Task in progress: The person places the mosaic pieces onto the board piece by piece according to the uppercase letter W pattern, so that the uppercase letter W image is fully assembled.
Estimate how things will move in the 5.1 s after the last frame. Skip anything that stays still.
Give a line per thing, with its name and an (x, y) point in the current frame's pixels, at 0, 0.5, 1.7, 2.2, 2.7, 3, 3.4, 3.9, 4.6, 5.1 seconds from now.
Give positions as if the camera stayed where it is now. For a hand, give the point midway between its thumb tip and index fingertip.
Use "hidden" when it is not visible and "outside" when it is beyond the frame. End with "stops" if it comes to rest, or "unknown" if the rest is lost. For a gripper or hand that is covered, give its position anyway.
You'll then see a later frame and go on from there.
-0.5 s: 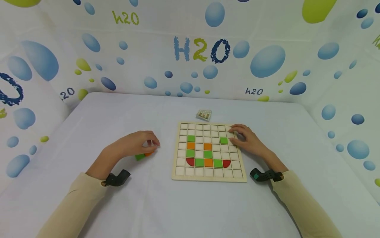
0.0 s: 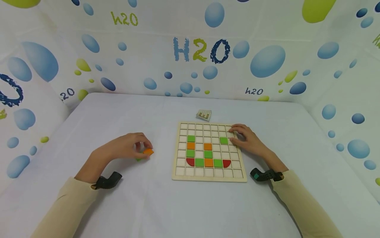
orange square tile: (148, 152) (150, 152) (163, 152) (167, 151) (171, 150) (173, 149) (178, 148) (185, 149) (198, 147) (207, 145)
green square tile: (138, 159) (141, 159) (155, 152) stops
left hand: (145, 154) (147, 155) (160, 154) (162, 152) (166, 150) (168, 150) (174, 150) (180, 151) (193, 149) (202, 146)

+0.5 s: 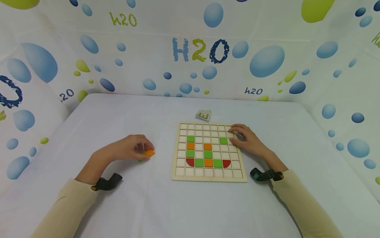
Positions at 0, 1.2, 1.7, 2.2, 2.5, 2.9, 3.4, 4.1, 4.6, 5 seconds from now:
orange square tile: (150, 153) (163, 153) (166, 152) (170, 150) (172, 149) (177, 148) (184, 149) (197, 147) (206, 145) (215, 143)
green square tile: (141, 159) (155, 153) stops
left hand: (147, 156) (160, 154) (162, 153) (166, 151) (168, 150) (173, 150) (180, 151) (193, 149) (202, 147) (210, 145)

